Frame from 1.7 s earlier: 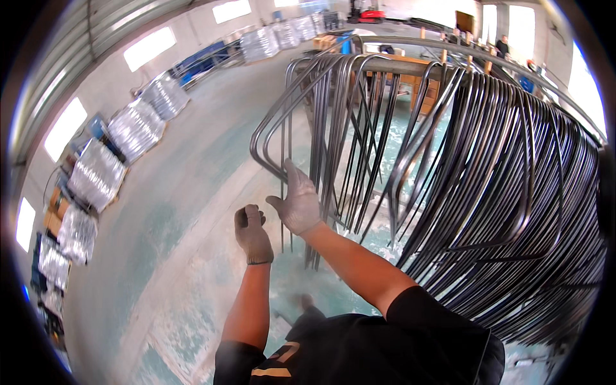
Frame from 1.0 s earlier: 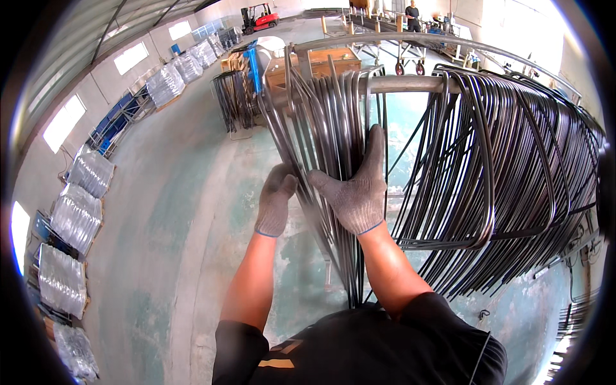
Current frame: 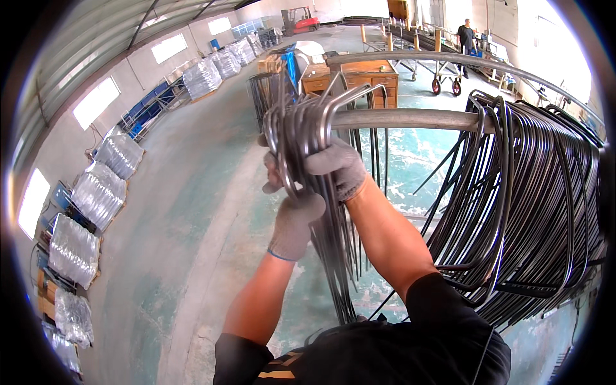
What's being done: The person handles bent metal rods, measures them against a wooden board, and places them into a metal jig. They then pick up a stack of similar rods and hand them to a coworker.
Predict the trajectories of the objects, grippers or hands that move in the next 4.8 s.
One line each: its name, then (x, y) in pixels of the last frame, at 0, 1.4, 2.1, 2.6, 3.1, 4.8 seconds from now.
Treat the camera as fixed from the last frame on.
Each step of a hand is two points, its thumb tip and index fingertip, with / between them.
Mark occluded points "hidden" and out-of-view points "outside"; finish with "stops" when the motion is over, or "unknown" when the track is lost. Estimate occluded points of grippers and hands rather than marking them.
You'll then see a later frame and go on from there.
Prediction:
bundle of bent metal rods: (310, 164) (327, 175) (339, 146) (322, 139) (294, 119) (264, 113)
left hand: (318, 196)/(322, 193) (269, 135)/(316, 138) (268, 145)/(311, 161) (254, 140)/(292, 114) (244, 124)/(242, 128) (236, 39)/(242, 39)
right hand: (316, 165)/(268, 139) (325, 190)/(315, 173) (312, 228)/(326, 202) (298, 198)/(349, 174) (287, 183)/(311, 167) (291, 90)/(296, 65)

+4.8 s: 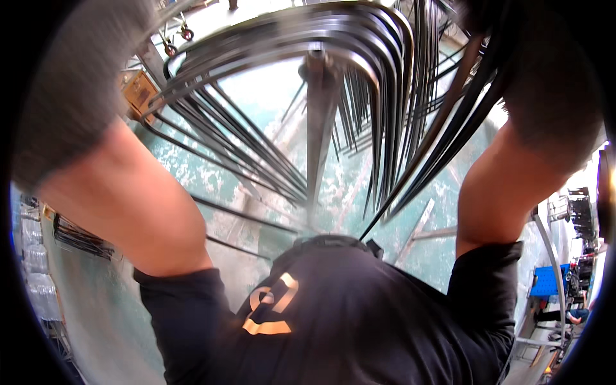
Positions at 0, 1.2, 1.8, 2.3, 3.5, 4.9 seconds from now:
bundle of bent metal rods: (332, 63) (356, 48) (362, 68) (363, 63) outside (541, 261)
right hand: outside (374, 132)/(425, 43) (394, 106)/(361, 73) (365, 110)/(354, 66) outside/(127, 354) (534, 263)/(522, 257)

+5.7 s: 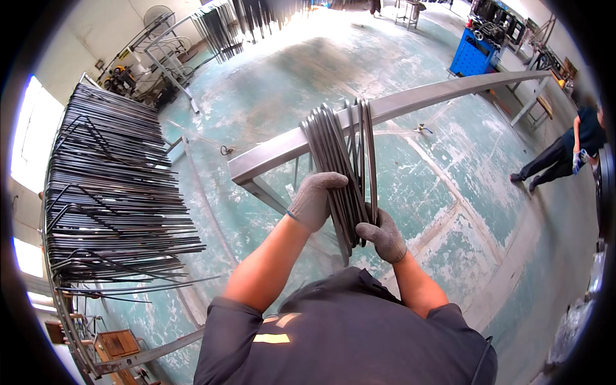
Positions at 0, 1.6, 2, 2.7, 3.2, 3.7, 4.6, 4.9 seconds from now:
bundle of bent metal rods: (342, 164) (411, 158) stops
left hand: (340, 180)/(353, 177) (91, 350)/(85, 352) (91, 311)/(86, 312) (235, 266)/(235, 259) (257, 286)/(256, 277) (245, 308)/(244, 298) (242, 190)/(240, 172) (269, 151)/(257, 148)
right hand: (358, 227)/(352, 216) (157, 283)/(142, 263) (186, 291)/(177, 272) (269, 275)/(278, 257) (285, 289)/(290, 271) (264, 305)/(267, 287) (222, 246)/(228, 182) (271, 146)/(282, 123)

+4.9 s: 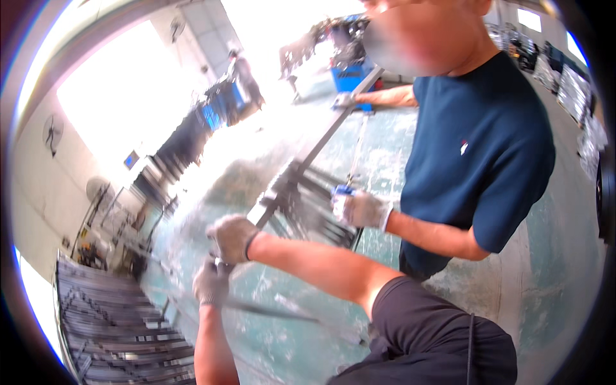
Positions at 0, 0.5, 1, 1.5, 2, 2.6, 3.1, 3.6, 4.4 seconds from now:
left hand: (221, 265)/(213, 268) (216, 253)/(216, 262) (221, 251)/(222, 260) (221, 254)/(223, 261) (220, 252)/(219, 263) (220, 255)/(217, 265) (219, 255)/(217, 265) (218, 254)/(215, 263) (205, 243)/(203, 243)
right hand: (212, 257)/(212, 240) (228, 247)/(237, 238) (291, 288)/(299, 262) (309, 280)/(320, 262) (371, 320)/(371, 312) (362, 321)/(363, 316) (387, 325)/(392, 321) (210, 294)/(200, 261) (339, 302)/(349, 284)

